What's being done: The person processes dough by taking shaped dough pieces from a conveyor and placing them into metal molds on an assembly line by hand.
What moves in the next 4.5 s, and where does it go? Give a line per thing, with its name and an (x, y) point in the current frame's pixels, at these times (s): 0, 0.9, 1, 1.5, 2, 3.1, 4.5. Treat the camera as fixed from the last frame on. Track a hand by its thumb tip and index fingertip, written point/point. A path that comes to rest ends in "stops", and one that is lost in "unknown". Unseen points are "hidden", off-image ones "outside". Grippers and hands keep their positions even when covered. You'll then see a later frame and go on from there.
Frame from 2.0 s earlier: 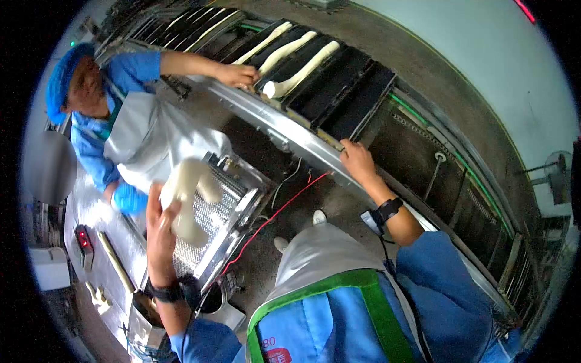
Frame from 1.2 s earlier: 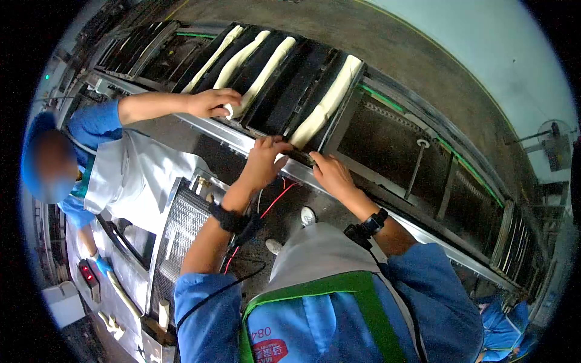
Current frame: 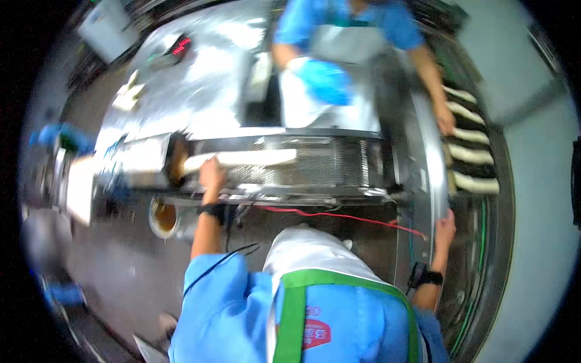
long thick pale dough roll: (241, 159) (296, 120) (309, 120) (311, 149) (302, 169) (131, 286) (514, 221)
long pale dough roll: hidden hidden hidden (207, 162) (207, 162) (126, 134) hidden
left hand: (221, 171)/(215, 158) (258, 129)/(260, 112) (262, 131)/(265, 113) (261, 171)/(262, 154) (278, 183)/(281, 171) (136, 306)/(135, 296) (440, 150)/(439, 151)
right hand: (439, 219)/(449, 208) (423, 207)/(427, 204) (420, 205)/(423, 202) (348, 182)/(349, 165) (376, 174)/(377, 163) (138, 113)/(133, 107) (502, 222)/(499, 208)

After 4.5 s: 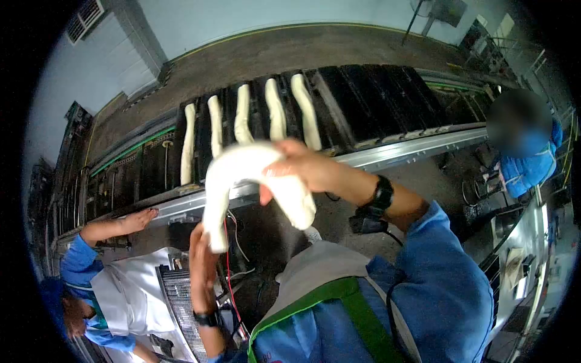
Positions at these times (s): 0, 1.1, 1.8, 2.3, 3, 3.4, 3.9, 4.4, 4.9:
long thick pale dough roll: (254, 162) (304, 130) (266, 112) (212, 320) outside outside stops
left hand: (203, 240)/(204, 229) (268, 267)/(270, 261) (280, 282)/(266, 275) (266, 347)/(257, 336) outside outside outside outside unknown
right hand: (261, 177)/(246, 167) (299, 131)/(297, 135) (281, 110)/(270, 111) (224, 350)/(219, 342) outside (270, 357)/(270, 354) outside outside outside

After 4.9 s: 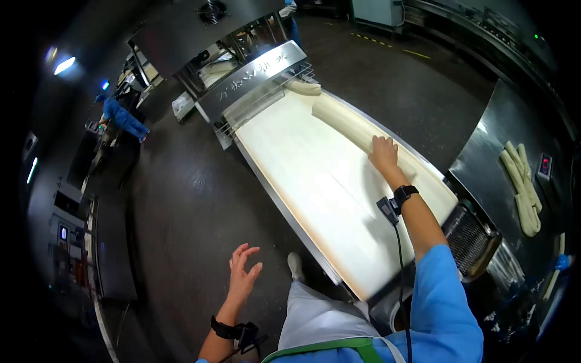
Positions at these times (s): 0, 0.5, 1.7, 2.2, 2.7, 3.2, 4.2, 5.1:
thick pale dough roll: (354, 129) (356, 131) (354, 77) (313, 35) hidden hidden hidden hidden
pale dough roll: (304, 88) (306, 85) (330, 59) hidden hidden hidden hidden hidden
left hand: (262, 267)/(258, 251) (304, 96)/(305, 92) (338, 48)/(337, 47) (338, 73)/(340, 70) (282, 144)/(286, 142) (319, 233)/(324, 229) (326, 256)/(332, 251) (326, 247)/(332, 242)
right hand: (373, 152)/(375, 143) (379, 148)/(384, 144) (354, 59)/(359, 60) (348, 62)/(345, 61) (351, 179)/(349, 181) (392, 288)/(391, 285) (400, 329)/(397, 326) (394, 318)/(391, 315)

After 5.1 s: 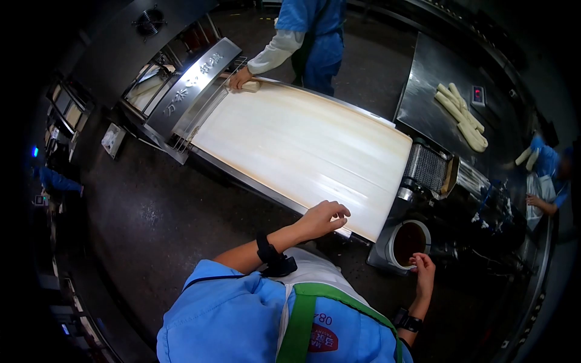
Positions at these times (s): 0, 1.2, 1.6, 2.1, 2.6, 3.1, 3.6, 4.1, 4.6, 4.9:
right hand: (419, 255)/(414, 254) (415, 255)/(411, 254) (417, 256)/(413, 255) (412, 256)/(408, 255) (451, 263)/(449, 261) (484, 282)/(481, 280) (496, 288)/(493, 287) (508, 308)/(506, 308) (526, 287)/(524, 286) (534, 282)/(533, 282)

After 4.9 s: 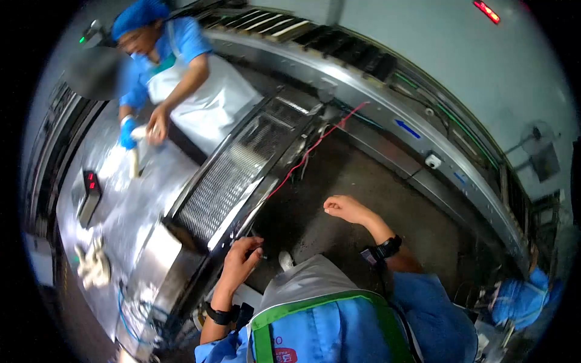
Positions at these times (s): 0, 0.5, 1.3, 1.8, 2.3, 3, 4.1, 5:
left hand: (260, 254)/(259, 243) (307, 166)/(305, 160) (338, 197)/(327, 193) (296, 212)/(287, 209) (294, 221)/(285, 218) (294, 229)/(286, 226) (280, 217)/(272, 214) (285, 236)/(275, 234)
right hand: (327, 212)/(328, 210) (366, 137)/(366, 138) (339, 90)/(335, 82) (344, 113)/(338, 106) (349, 118)/(343, 113) (336, 137)/(329, 133) (335, 135)/(330, 131) (323, 144)/(316, 140)

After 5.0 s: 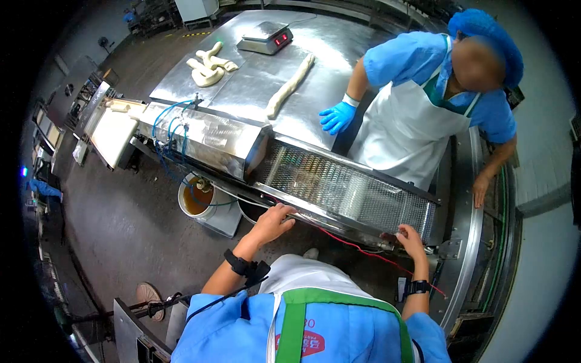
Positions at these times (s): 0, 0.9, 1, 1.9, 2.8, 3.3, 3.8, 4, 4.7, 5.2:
long pale dough roll: hidden hidden hidden hidden hidden hidden (275, 171) (275, 171) (294, 147) (328, 136)
left hand: (293, 223)/(294, 213) (363, 185)/(370, 182) (386, 190)/(392, 186) (370, 257)/(374, 247) (340, 251)/(341, 241) unknown
right hand: (397, 236)/(400, 227) (432, 261)/(439, 256) (442, 279)/(451, 275) (453, 326)/(456, 322) (464, 304)/(469, 305) unknown

